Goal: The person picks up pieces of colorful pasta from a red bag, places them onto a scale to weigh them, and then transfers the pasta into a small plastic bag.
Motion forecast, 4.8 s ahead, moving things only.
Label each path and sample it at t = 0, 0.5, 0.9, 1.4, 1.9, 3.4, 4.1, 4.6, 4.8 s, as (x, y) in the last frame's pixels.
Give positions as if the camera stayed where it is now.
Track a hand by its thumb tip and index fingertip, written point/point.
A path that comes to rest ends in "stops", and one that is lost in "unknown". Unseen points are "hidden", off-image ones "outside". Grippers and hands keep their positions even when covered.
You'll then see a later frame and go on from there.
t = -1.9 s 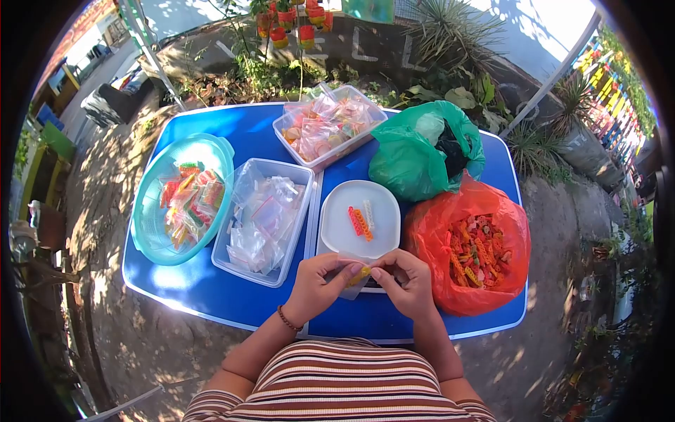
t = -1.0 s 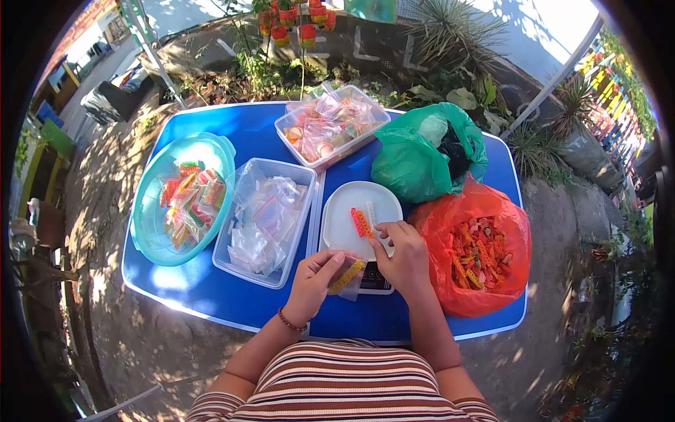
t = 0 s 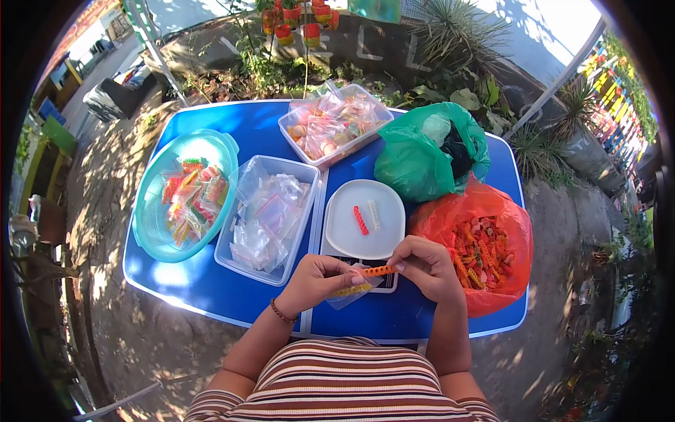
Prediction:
small clear zip bag with yellow pasta: (350, 289) (355, 289) (357, 282) (342, 276) (355, 280) (350, 269) (356, 272) stops
red spiral pasta piece: (360, 220) (360, 220) (360, 220) (368, 229) (373, 261) hidden hidden hidden hidden
white spiral pasta piece: (373, 214) (373, 214) (373, 214) (373, 214) (373, 214) (372, 225) (383, 247) (380, 250) (376, 256)
left hand: (358, 279)/(361, 275) (359, 268)/(366, 273) (356, 263)/(361, 271) (343, 259)/(347, 259) (358, 270)/(360, 265) (346, 253)/(353, 249) (354, 259)/(356, 255) stops
right hand: (396, 265)/(393, 263) (374, 275)/(375, 272) (375, 256)/(374, 252) (377, 237)/(376, 231) (386, 258)/(385, 248) (388, 230)/(391, 226) (402, 243)/(403, 237) (400, 247)/(402, 239) (389, 250)/(392, 246)

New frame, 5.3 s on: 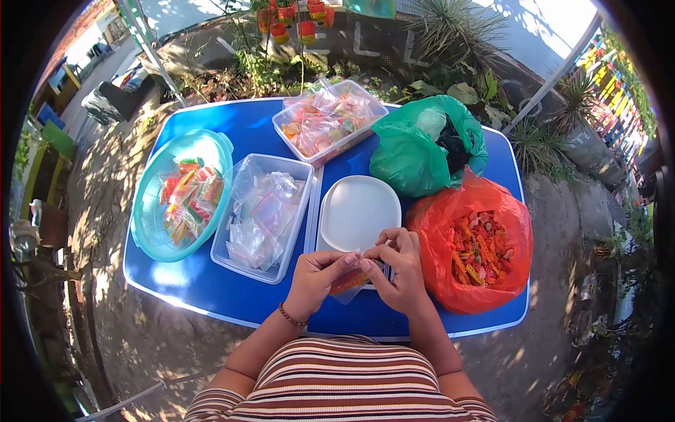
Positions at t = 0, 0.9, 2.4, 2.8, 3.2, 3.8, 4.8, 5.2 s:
small clear zip bag with yellow pasta: (350, 279) (359, 268) (358, 278) (362, 275) (363, 277) (360, 282) (239, 235) (178, 233)
left hand: (351, 258)/(359, 256) (351, 256)/(356, 253) (361, 267)/(357, 265) (359, 264)/(358, 261) (361, 267)/(358, 261) (362, 276)/(356, 272) (238, 252)/(235, 235) (212, 254)/(194, 230)
right hand: (363, 263)/(366, 258) (377, 261)/(379, 257) (369, 265)/(374, 264) (375, 262)/(376, 257) (374, 273)/(379, 268) (369, 273)/(373, 268) (258, 247)/(245, 230) (221, 254)/(201, 231)

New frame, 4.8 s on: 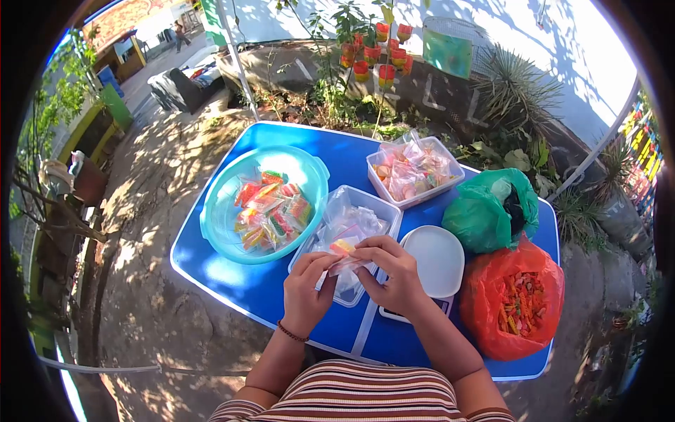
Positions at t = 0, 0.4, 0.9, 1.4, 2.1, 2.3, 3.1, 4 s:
small clear zip bag with yellow pasta: (343, 256) (265, 239) hidden hidden hidden hidden hidden hidden
long orange spiral pasta piece: hidden hidden hidden hidden hidden hidden (511, 311) (422, 262)
left hand: (333, 271)/(338, 255) (295, 267)/(285, 241) (434, 309)/(449, 289) (471, 321)/(496, 314) (460, 318)/(472, 314) (467, 330)/(490, 317) (463, 328)/(477, 321) (419, 295)/(423, 274)
right hand: (358, 270)/(354, 253) (304, 269)/(291, 243) (455, 307)/(460, 291) (486, 336)/(486, 326) (517, 316)/(527, 308) (521, 316)/(527, 310) (509, 311)/(514, 306) (434, 266)/(440, 260)

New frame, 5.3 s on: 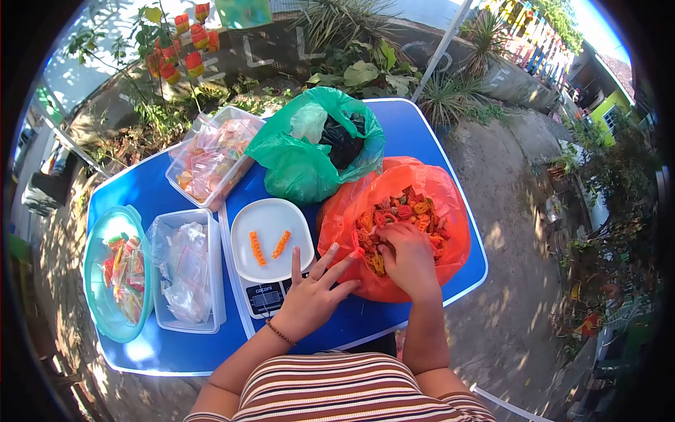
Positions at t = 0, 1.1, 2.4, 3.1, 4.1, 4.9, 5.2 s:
left hand: (341, 293)/(352, 288) (342, 293)/(350, 291) (344, 294)/(349, 291) (344, 295)/(349, 292) (345, 295)/(353, 288) (368, 302)/(379, 297) (364, 303)/(375, 287)
right hand: (383, 248)/(378, 233) (434, 223)/(439, 221) (378, 229)/(376, 218) (406, 219)/(417, 221) (423, 245)/(416, 235) (408, 261)/(399, 252) (428, 231)/(421, 219)

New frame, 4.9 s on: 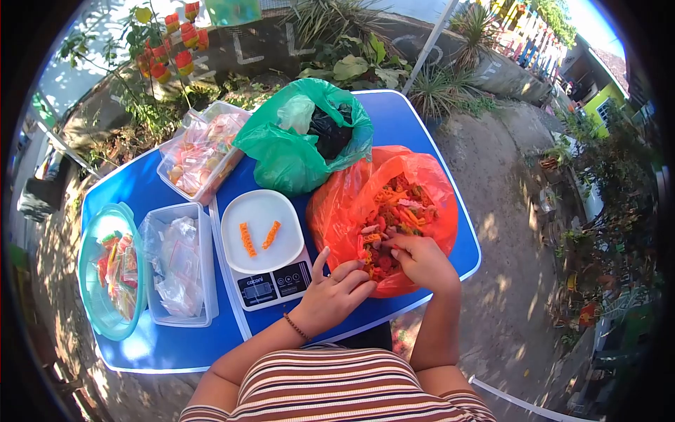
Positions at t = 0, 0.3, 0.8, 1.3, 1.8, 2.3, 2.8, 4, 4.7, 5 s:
pinkish-red spiral pasta piece: hidden hidden hidden hidden (385, 237) (269, 224) (258, 225) stops
white spiral pasta piece: hidden hidden hidden hidden (372, 227) hidden hidden (239, 239) stops
small clear zip bag: hidden hidden hidden hidden hidden hidden hidden hidden (179, 240) (262, 267)
left hand: (359, 291)/(370, 285) (355, 292)/(365, 276) (358, 292)/(368, 275) (357, 293)/(367, 276) (343, 285)/(350, 266) (244, 277)/(246, 269) (253, 274)/(253, 266) (224, 291)/(220, 274) (191, 268)/(189, 260) (265, 288)/(256, 272)
right hand: (398, 249)/(389, 240) (418, 218)/(410, 206) (387, 223)/(391, 215) (401, 217)/(401, 206) (368, 235)/(370, 227) (265, 230)/(262, 215) (276, 228)/(264, 213) (255, 277)/(247, 270) (248, 280)/(242, 273) (270, 266)/(265, 259)

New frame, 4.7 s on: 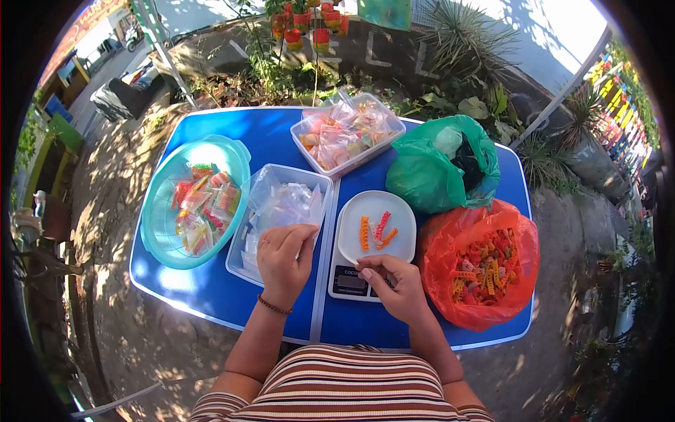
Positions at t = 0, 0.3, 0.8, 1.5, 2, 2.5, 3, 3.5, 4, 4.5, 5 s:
long orange spiral pasta piece: (365, 234) (365, 234) (365, 234) (365, 234) (365, 234) (365, 234) (365, 234) (360, 232) (379, 263) (371, 285) hidden
pinkish-red spiral pasta piece: (382, 225) (382, 225) (382, 225) (389, 260) (385, 271) (372, 287) (361, 288) (351, 290) (351, 293) (360, 304) (358, 304)
small clear zip bag: (314, 207) (383, 265) (351, 283) (359, 288) (363, 297) (366, 293) (363, 292) (351, 283) (352, 285) (364, 297) (362, 298)
left hand: (314, 237)/(317, 230) (383, 285)/(382, 268) (354, 268)/(359, 263) (370, 285)/(366, 273) (376, 297)/(372, 284) (374, 286)/(377, 280) (370, 282)/(377, 281) (349, 267)/(358, 266) (359, 277)/(358, 273) (369, 283)/(373, 280) (366, 279)/(373, 281)
right hand: (363, 271)/(359, 262) (388, 266)/(383, 258) (386, 249)/(385, 235) (401, 259)/(413, 243) (396, 269)/(405, 254) (382, 277)/(387, 271) (373, 296)/(377, 285) (367, 250)/(371, 243) (401, 262)/(396, 253) (382, 274)/(385, 265) (383, 284)/(381, 277)

